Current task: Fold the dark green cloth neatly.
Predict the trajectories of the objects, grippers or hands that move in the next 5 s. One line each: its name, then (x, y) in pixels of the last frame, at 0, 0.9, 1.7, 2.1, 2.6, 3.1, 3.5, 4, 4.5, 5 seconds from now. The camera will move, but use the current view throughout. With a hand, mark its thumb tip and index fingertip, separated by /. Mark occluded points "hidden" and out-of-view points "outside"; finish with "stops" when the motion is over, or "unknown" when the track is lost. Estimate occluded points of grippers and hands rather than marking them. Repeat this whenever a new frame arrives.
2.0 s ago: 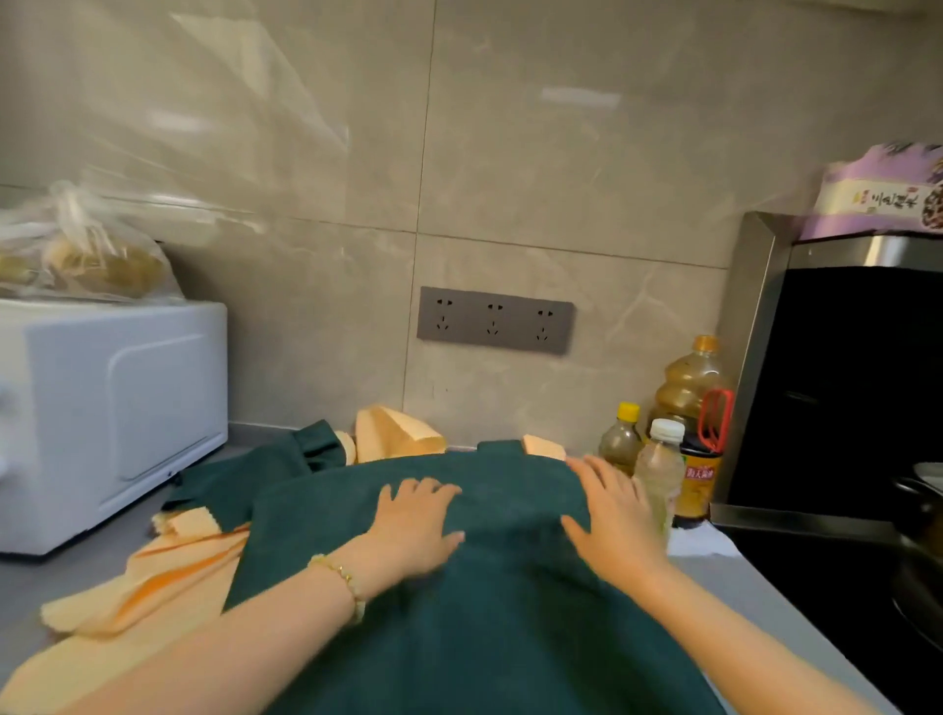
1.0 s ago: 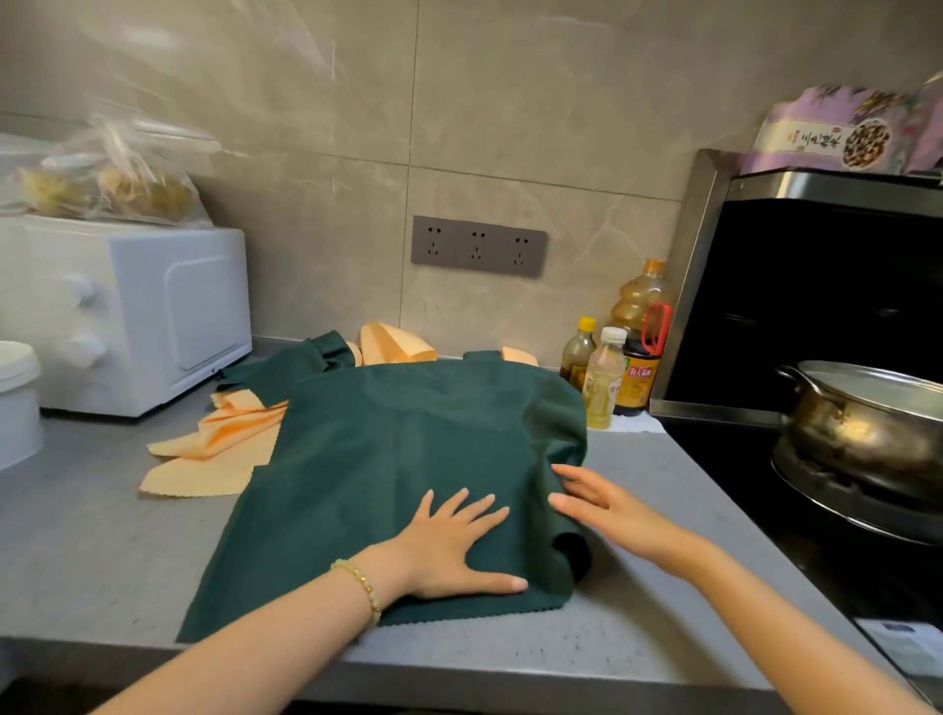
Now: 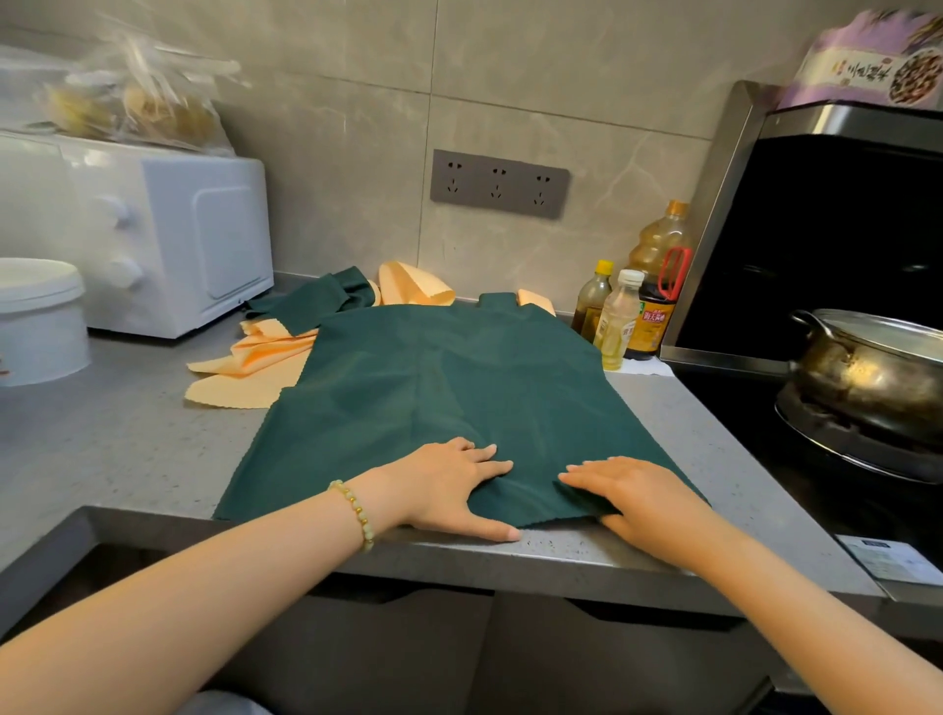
dark green cloth: (449, 401) (500, 420) (493, 444) (492, 442) (487, 428) (485, 428) (474, 432) (503, 437) stops
left hand: (515, 534)/(513, 460) (413, 388)/(414, 365) (465, 421)/(454, 402) (447, 410)/(435, 412) (505, 420)/(502, 402) (528, 454)/(515, 417) (533, 457)/(517, 418) (526, 428)/(514, 405) (515, 423)/(507, 404) (513, 429)/(516, 406)
right hand: (590, 498)/(551, 460) (576, 412)/(581, 404) (550, 434)/(557, 434) (555, 425)/(562, 430) (548, 418)/(544, 413) (579, 453)/(588, 427) (674, 470)/(686, 449) (552, 426)/(555, 422) (562, 428)/(566, 434) (533, 435)/(536, 415)

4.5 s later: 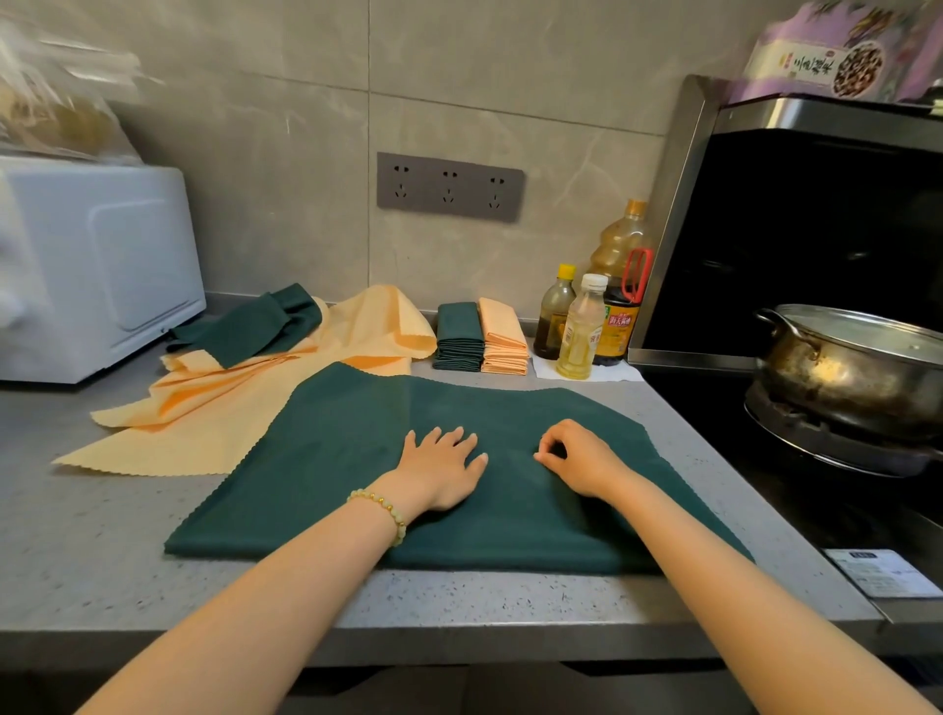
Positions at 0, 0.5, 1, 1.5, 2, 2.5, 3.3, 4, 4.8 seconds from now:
dark green cloth: (464, 464) (466, 466) (466, 473) (476, 469) (476, 490) (474, 496) (478, 477) stops
left hand: (482, 453)/(472, 430) (480, 460)/(482, 432) (479, 426)/(470, 403) (455, 383)/(447, 373) (419, 508)/(436, 501) (453, 539)/(469, 531) (484, 523)/(498, 497) (449, 516)/(459, 488) (489, 452)/(484, 415)
right hand: (533, 454)/(539, 461) (503, 465)/(505, 440) (498, 479)/(502, 442) (506, 474)/(501, 433) (591, 516)/(549, 455) (594, 555)/(576, 533) (514, 524)/(504, 505) (510, 526)/(501, 515) (503, 534)/(495, 535)

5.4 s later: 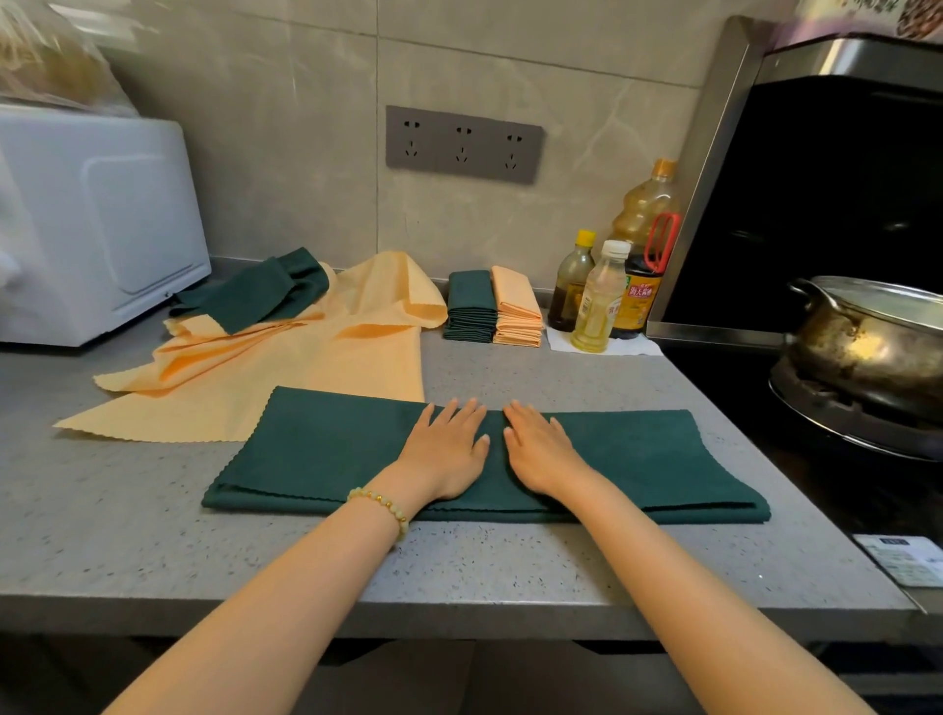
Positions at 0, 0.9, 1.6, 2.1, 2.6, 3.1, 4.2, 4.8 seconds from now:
dark green cloth: (486, 457) (477, 458) (490, 458) (497, 462) (493, 461) (519, 478) (580, 468) (571, 465)
left hand: (485, 431)/(482, 399) (501, 441)/(485, 400) (482, 426)/(480, 399) (357, 418)/(360, 391) (401, 418)/(409, 391) (473, 445)/(489, 442) (479, 479)/(497, 492) (526, 437)/(501, 475)
right hand: (505, 423)/(506, 397) (633, 440)/(657, 416) (497, 429)/(505, 402) (495, 431)/(505, 402) (452, 475)/(452, 430) (586, 478)/(555, 471) (640, 504)/(614, 517) (630, 442)/(646, 472)

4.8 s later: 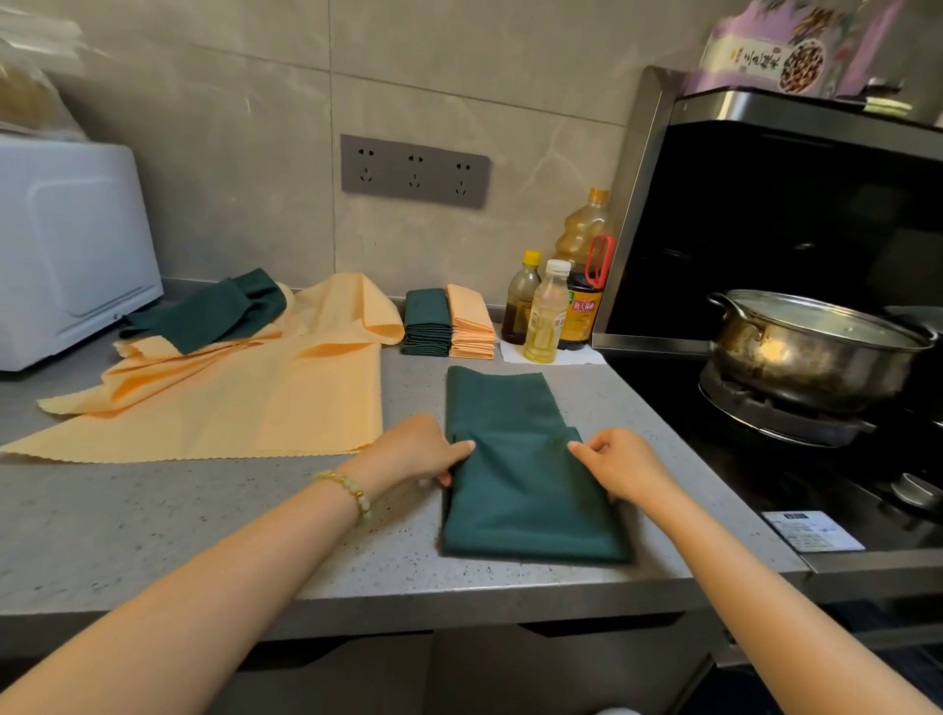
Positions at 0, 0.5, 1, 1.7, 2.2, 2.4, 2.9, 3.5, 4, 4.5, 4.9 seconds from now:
dark green cloth: (519, 464) (513, 461) (513, 456) (512, 461) (504, 461) (508, 462) (510, 453) (494, 459) (489, 473) (474, 429) (477, 428)
left hand: (476, 440)/(453, 476) (463, 440)/(444, 431) (521, 474)/(505, 430) (526, 506)/(486, 428) (500, 558)/(491, 451) (498, 558)/(490, 464) (461, 511)/(484, 459) (450, 517)/(468, 449) (449, 497)/(466, 482) (427, 433)/(413, 421) (430, 430)/(416, 413)
right hand: (572, 441)/(587, 468) (565, 448)/(580, 459) (537, 439)/(534, 407) (551, 474)/(553, 439) (543, 480)/(519, 457) (543, 506)/(538, 475) (582, 525)/(551, 473) (552, 523)/(530, 460) (559, 505)/(527, 495) (525, 422)/(544, 443) (529, 423)/(544, 440)

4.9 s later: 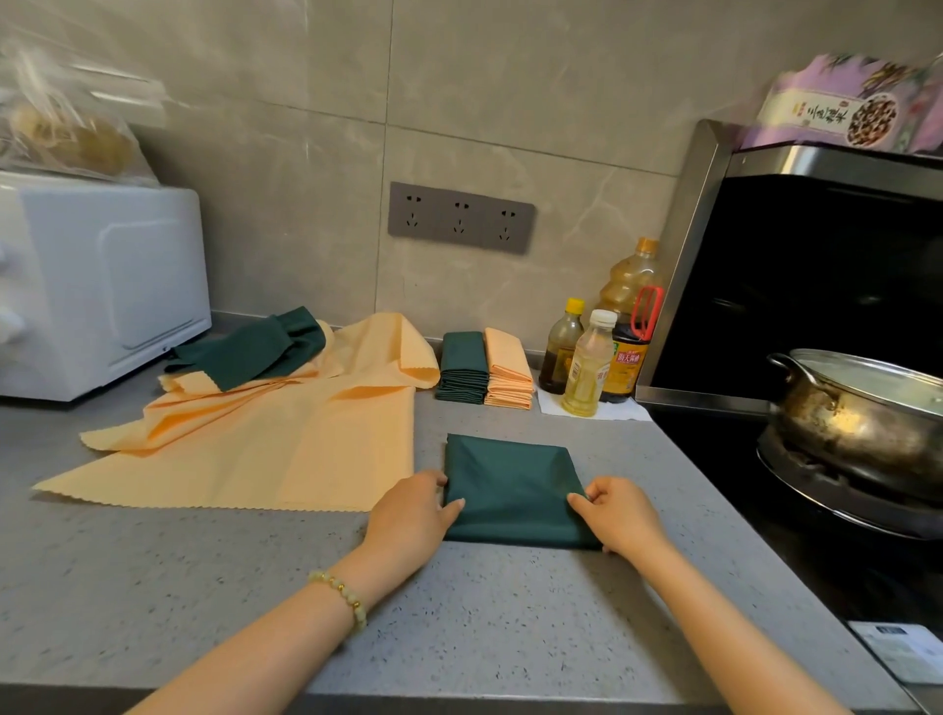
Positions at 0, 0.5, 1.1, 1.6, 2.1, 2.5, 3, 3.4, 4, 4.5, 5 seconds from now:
dark green cloth: (513, 491) (516, 494) (505, 528) (512, 541) (507, 539) (508, 539) (516, 561) (515, 540) (516, 518) (503, 520) (522, 522)
left hand: (463, 491)/(449, 469) (504, 437)/(501, 406) (496, 485)/(493, 452) (493, 511)/(465, 463) (503, 558)/(496, 508) (493, 578)/(484, 510) (473, 628)/(486, 534) (432, 557)/(454, 537) (464, 497)/(461, 440) (487, 483)/(489, 484) (490, 497)/(487, 466)
right hand: (569, 489)/(586, 510) (520, 440)/(518, 415) (505, 489)/(502, 459) (545, 508)/(547, 475) (558, 523)/(532, 507) (546, 562)/(544, 512) (577, 668)/(551, 561) (587, 586)/(568, 554) (573, 520)/(587, 535) (520, 483)/(526, 446) (502, 502)/(505, 472)

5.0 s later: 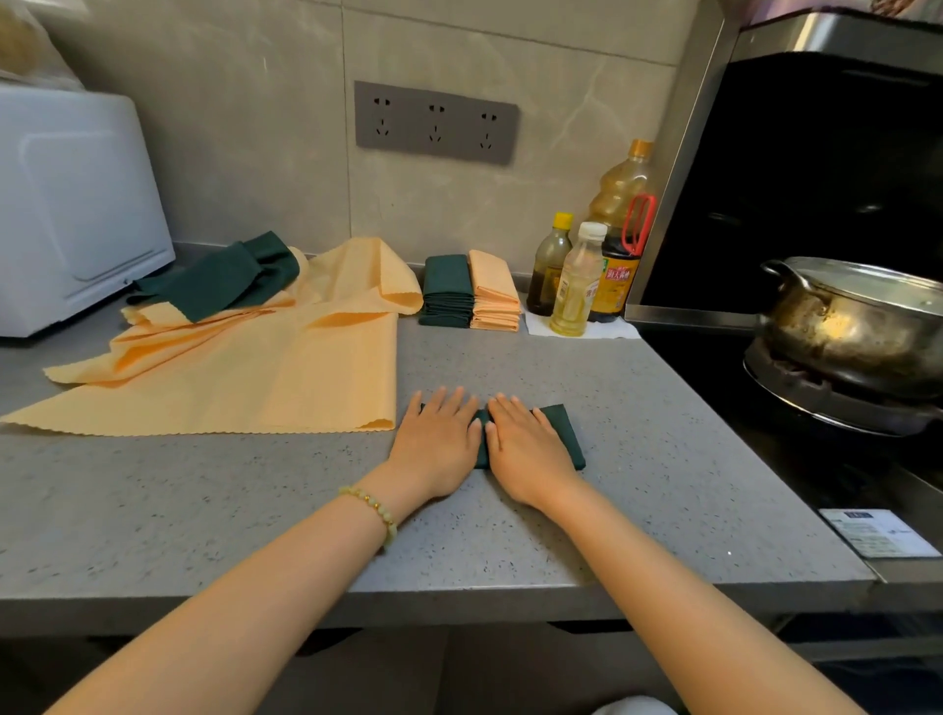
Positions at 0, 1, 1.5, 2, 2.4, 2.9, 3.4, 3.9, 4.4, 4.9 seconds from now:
dark green cloth: (508, 438) (488, 413) (475, 393) (446, 239) (443, 255) (445, 256) (424, 259) stops
dark green cloth: (220, 277) (220, 277) (220, 277) (220, 277) (220, 277) (220, 277) (228, 268) (218, 274) (233, 235) (447, 391)
left hand: (476, 415)/(473, 386) (462, 409)/(429, 388) (453, 385)/(447, 393) (431, 251)/(431, 251) (431, 264)/(427, 259) (429, 256)/(412, 251) (255, 267)/(255, 259) (220, 277)/(218, 286) (373, 204)/(379, 205) (447, 374)/(447, 343)
right hand: (488, 420)/(491, 392) (572, 415)/(565, 400) (492, 400)/(481, 382) (469, 258)/(466, 246) (469, 257)/(464, 251) (456, 272)/(452, 270) (348, 269)/(344, 264) (301, 286)/(300, 273) (357, 230)/(346, 222) (598, 397)/(613, 403)

